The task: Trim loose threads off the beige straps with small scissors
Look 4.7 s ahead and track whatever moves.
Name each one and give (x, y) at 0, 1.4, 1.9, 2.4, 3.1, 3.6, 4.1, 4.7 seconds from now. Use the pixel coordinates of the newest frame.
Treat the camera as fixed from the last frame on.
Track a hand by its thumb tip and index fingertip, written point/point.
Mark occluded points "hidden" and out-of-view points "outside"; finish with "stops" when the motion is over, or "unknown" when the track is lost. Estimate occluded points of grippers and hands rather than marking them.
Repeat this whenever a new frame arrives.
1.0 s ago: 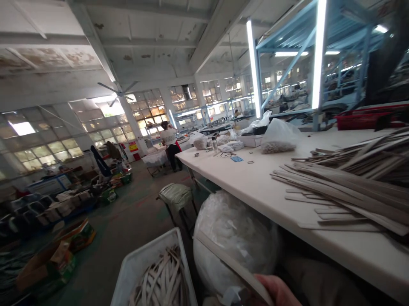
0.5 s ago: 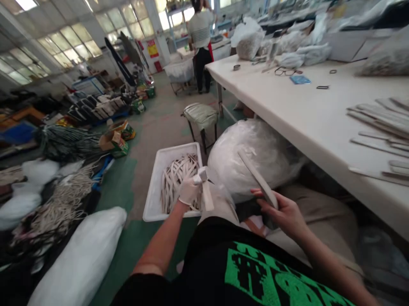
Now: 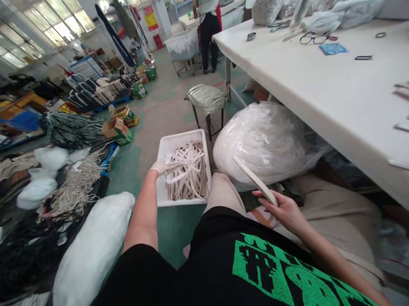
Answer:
bunch of beige straps: (265, 190) (265, 180) (277, 177) (283, 175) (273, 181) (263, 186) (277, 178) (296, 184)
small white cloth: (169, 160) (243, 181) (251, 183) (253, 186) (251, 187) (252, 187) (252, 187) (241, 183)
left hand: (173, 165)/(168, 165) (257, 180)/(259, 179) (273, 198)/(261, 201) (262, 189)/(256, 192) unknown
right hand: (256, 199)/(254, 195) (257, 185)/(257, 189) (265, 181)/(265, 184) (269, 179)/(267, 183) (260, 187)/(261, 189) (258, 192)/(257, 195) (267, 181)/(268, 185) (287, 181)/(272, 189)

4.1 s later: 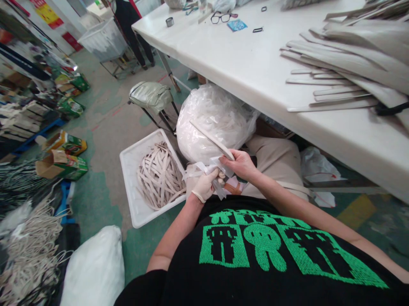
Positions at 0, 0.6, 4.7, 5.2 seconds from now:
bunch of beige straps: (226, 152) (239, 151) (214, 172) (221, 174)
small white cloth: (211, 168) (202, 168) hidden hidden
left hand: (221, 167)/(219, 172) (207, 159)/(205, 165) unknown
right hand: (219, 158)/(222, 161) (230, 152)/(226, 163) (214, 179)/(223, 183) (217, 180)/(225, 184)

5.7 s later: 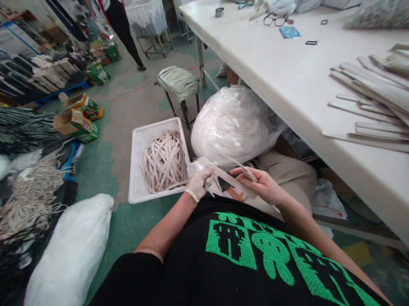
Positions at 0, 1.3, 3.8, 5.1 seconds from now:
bunch of beige straps: (246, 174) (268, 175) (226, 170) (230, 165)
left hand: (215, 167)/(216, 165) (201, 159)/(207, 162) (219, 167)/(208, 177) (213, 166)/(224, 176)
right hand: (235, 179)/(230, 177) (257, 184)/(252, 191) (221, 173)/(219, 169) (223, 169)/(220, 180)

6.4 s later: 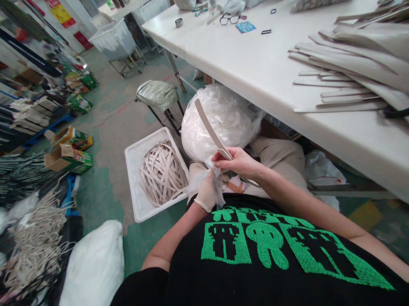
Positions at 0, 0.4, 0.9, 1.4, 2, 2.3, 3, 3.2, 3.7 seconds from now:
bunch of beige straps: (224, 150) (230, 148) (223, 150) (219, 151) (210, 144) (210, 144) (223, 147) (234, 156) (230, 160)
small white cloth: (214, 174) (213, 172) (214, 172) (216, 173) (218, 172) (219, 173) (207, 171) (201, 175) (204, 171)
left hand: (217, 165)/(220, 168) (215, 168)/(212, 164) (223, 168)/(221, 175) (225, 173)/(224, 173) (237, 179)/(237, 181) (237, 181)/(237, 181) (214, 165)/(212, 169) (199, 157)/(199, 165) (206, 162)/(207, 165)
right hand: (212, 167)/(212, 162) (218, 163)/(219, 159) (215, 159)/(214, 158) (214, 159)/(211, 158) (208, 151)/(203, 150) (208, 152)/(202, 151) (214, 143)/(212, 152) (229, 149)/(222, 165) (218, 164)/(222, 169)

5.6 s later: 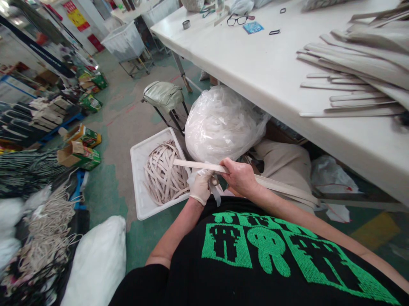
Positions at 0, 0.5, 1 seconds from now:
bunch of beige straps: (227, 171) (244, 161) (221, 171)
right hand: (220, 170)/(221, 168) (230, 164)/(233, 161) (217, 175)/(224, 182)

